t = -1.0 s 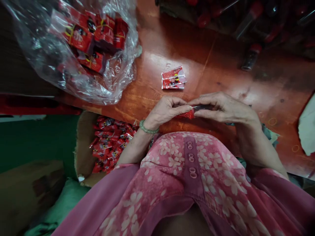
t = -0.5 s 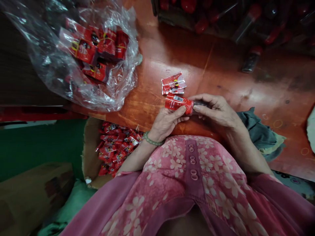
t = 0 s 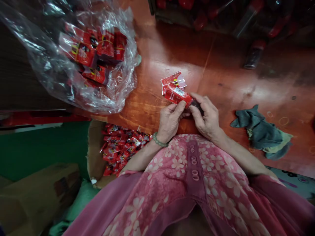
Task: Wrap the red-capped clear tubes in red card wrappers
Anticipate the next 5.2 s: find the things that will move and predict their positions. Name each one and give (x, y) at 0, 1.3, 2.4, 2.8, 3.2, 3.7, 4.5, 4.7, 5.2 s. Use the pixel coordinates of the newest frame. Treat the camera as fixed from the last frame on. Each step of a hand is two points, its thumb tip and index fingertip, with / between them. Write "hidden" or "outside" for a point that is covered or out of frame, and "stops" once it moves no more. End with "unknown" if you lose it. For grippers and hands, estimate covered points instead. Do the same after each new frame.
red-capped clear tube: (192, 103) (180, 95) (181, 98) (180, 98) (181, 97) (178, 96) (182, 97) (181, 98) (169, 105)
red card wrapper: (177, 96) (166, 83) (170, 90) (168, 87) (170, 87) (172, 92) (178, 94) (178, 95) (166, 104)
left hand: (185, 101)/(187, 107) (175, 88)/(178, 100) (180, 92)/(188, 92) (173, 90)/(187, 89) (180, 92)/(185, 91) (179, 97)/(187, 92) (187, 98)/(192, 94) (188, 99)/(192, 96) (177, 109)/(181, 101)
right hand: (191, 107)/(187, 97) (179, 101)/(183, 93) (179, 106)/(185, 94) (180, 105)/(183, 98) (179, 106)/(184, 99) (183, 107)/(185, 100) (185, 107)/(190, 104) (185, 107)/(191, 105) (173, 118)/(180, 114)

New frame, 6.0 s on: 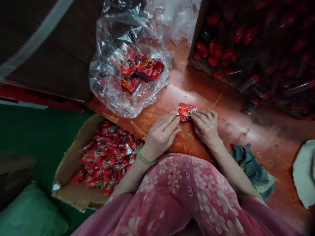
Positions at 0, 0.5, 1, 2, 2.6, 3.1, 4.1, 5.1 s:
red-capped clear tube: (251, 106) (251, 106) (251, 106) (224, 107) (200, 113) (215, 112) (208, 128) (201, 134)
red card wrapper: (187, 111) (191, 104) (193, 108) (192, 110) (190, 110) (191, 112) (189, 128) (186, 132)
left hand: (179, 131)/(183, 118) (185, 115)/(190, 110) (190, 114)/(186, 116) (186, 112)/(183, 117) (190, 120)/(189, 118) (189, 123)/(183, 122) (192, 132)/(187, 131) (193, 137)/(191, 137)
right hand: (194, 120)/(188, 116) (193, 118)/(189, 115) (212, 107)/(214, 106) (216, 109)/(213, 105) (198, 115)/(195, 110) (211, 115)/(210, 107) (209, 132)/(202, 126) (198, 136)/(189, 134)

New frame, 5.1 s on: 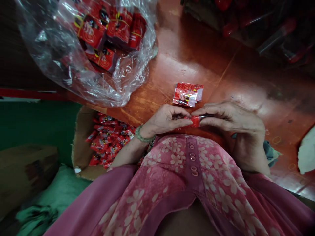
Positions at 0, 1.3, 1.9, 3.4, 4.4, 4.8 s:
red-capped clear tube: (203, 119) (203, 122) (204, 119) (214, 115) (206, 107) (210, 111)
red card wrapper: (185, 119) (189, 128) (185, 130) (186, 123) (185, 119) (185, 118)
left hand: (194, 123)/(191, 122) (201, 123)/(196, 125) (195, 124)/(193, 125) (191, 124)/(187, 127) (192, 122)/(187, 123) (190, 122)/(186, 119)
right hand: (200, 122)/(189, 120) (200, 127)/(193, 125) (201, 122)/(194, 115) (192, 122)/(202, 116) (191, 113)/(198, 107) (209, 116)/(205, 111)

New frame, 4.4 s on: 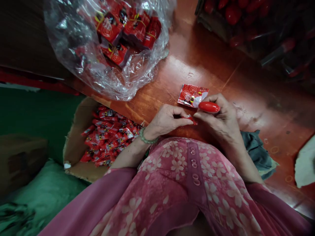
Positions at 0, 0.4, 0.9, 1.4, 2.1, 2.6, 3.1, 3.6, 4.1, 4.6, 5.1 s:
red-capped clear tube: (211, 109) (215, 112) (204, 121) (202, 126) (195, 122) (190, 107) (178, 106) (177, 105) (174, 102) (102, 130) hidden
red card wrapper: (188, 119) (189, 118) (184, 122) (186, 126) (182, 121) (172, 102) (159, 98) (162, 96) (169, 98) (103, 132) hidden
left hand: (195, 122)/(190, 123) (193, 122)/(189, 119) (194, 127)/(190, 124) (195, 131)/(196, 129) (189, 123)/(189, 106) (184, 110)/(184, 114) (175, 101)/(176, 99) (172, 100)/(180, 98) (179, 105)/(191, 106) (113, 132)/(110, 126) (188, 110)/(194, 94)
right hand: (195, 113)/(202, 108) (214, 116)/(210, 112) (201, 127)/(194, 123) (197, 130)/(191, 127) (195, 124)/(187, 117) (187, 114)/(185, 103) (185, 114)/(183, 101) (184, 109)/(186, 104) (180, 108)/(186, 107) (204, 114)/(202, 108) (196, 108)/(190, 105)

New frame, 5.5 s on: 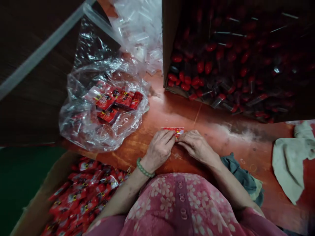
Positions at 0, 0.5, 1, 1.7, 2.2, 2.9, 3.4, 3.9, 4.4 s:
red-capped clear tube: hidden hidden hidden (193, 148) (189, 152) (186, 153) (186, 155) (180, 144) (172, 140)
red card wrapper: (173, 132) (174, 133) (175, 133) (175, 149) (178, 154) (173, 156) (175, 157) (166, 141) (163, 136)
left hand: (172, 141)/(177, 138) (173, 138)/(176, 137) (173, 138)/(175, 138) (175, 148)/(174, 149) (178, 152)/(177, 153) (181, 157)/(181, 155) (183, 159)/(180, 160) (170, 150)/(170, 143) (169, 144)/(171, 145)
right hand: (180, 142)/(176, 142) (203, 94)/(200, 92) unknown

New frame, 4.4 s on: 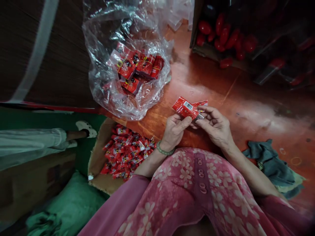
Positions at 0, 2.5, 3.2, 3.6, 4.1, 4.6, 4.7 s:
red-capped clear tube: hidden hidden hidden (223, 68) (212, 86) (236, 109) (234, 117)
red card wrapper: (200, 104) (200, 104) (196, 113) (194, 107) (196, 108) (204, 114) (206, 118)
dark grey-green cloth: (273, 167) (281, 171) (255, 161) stops
left hand: (193, 118)/(193, 120) (260, 164)/(259, 153) (194, 114)/(201, 109) (197, 118)/(203, 113) (198, 118)/(204, 116) (207, 117)/(208, 117) (209, 121)/(208, 119)
right hand: (196, 121)/(197, 109) (289, 164)/(287, 165) (224, 69)/(216, 58) (226, 81)/(214, 71) (215, 86)/(207, 83) (239, 116)/(232, 107) (239, 124)/(228, 116)

